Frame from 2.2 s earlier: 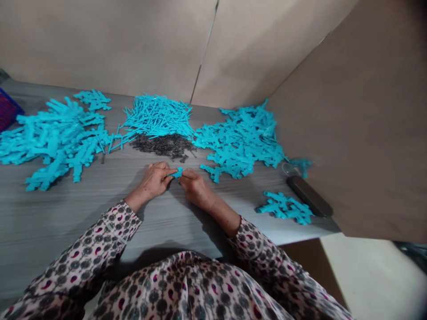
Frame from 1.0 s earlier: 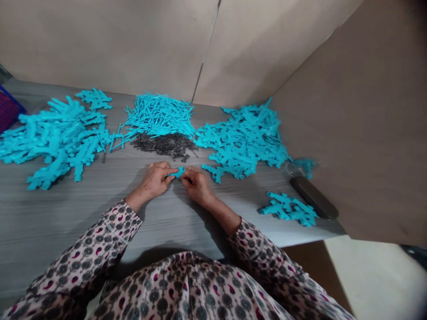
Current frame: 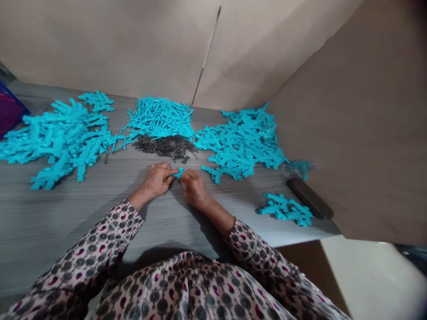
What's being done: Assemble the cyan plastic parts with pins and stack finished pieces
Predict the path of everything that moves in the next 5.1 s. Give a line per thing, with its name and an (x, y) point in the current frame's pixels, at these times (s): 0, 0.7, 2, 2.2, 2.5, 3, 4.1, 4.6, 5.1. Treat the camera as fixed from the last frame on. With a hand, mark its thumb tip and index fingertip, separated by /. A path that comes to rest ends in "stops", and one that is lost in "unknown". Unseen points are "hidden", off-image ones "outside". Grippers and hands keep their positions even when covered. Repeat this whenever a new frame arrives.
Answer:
cyan plastic toy gun piece: (179, 173) (179, 175) (179, 177) (181, 180) (182, 184) (188, 191) (186, 187) (185, 186) (188, 184)
left hand: (175, 177)/(181, 175) (177, 177)/(180, 176) (175, 177)/(177, 176) (177, 182)/(180, 179) (177, 187)/(181, 181) (184, 194)/(183, 198) (182, 189)/(185, 189) (183, 187)/(183, 186) (182, 187)/(184, 185)
right hand: (181, 179)/(178, 185) (184, 178)/(183, 180) (182, 173)/(181, 162) (181, 183)/(180, 184) (184, 187)/(178, 185) (189, 194)/(185, 196) (190, 190)/(188, 193) (190, 187)/(189, 193) (190, 187)/(202, 196)

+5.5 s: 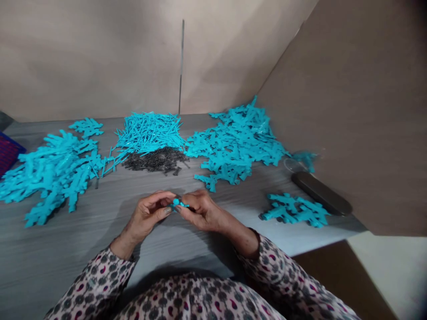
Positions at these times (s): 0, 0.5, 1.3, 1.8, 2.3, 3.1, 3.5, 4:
cyan plastic toy gun piece: (177, 204) (172, 200) (167, 213) (169, 207) (175, 201) (177, 207) (176, 216) (172, 217)
left hand: (173, 210)/(175, 199) (171, 208)/(169, 199) (170, 207)/(171, 210) (170, 204)/(170, 201) (172, 204)/(175, 212) (175, 208)/(176, 219) (174, 208)/(170, 224) (174, 207)/(173, 229)
right hand: (177, 207)/(188, 216) (177, 205)/(182, 212) (170, 212)/(180, 224) (170, 208)/(176, 212) (176, 203)/(183, 213) (176, 209)/(182, 220) (182, 210)/(184, 211) (178, 212)/(172, 210)

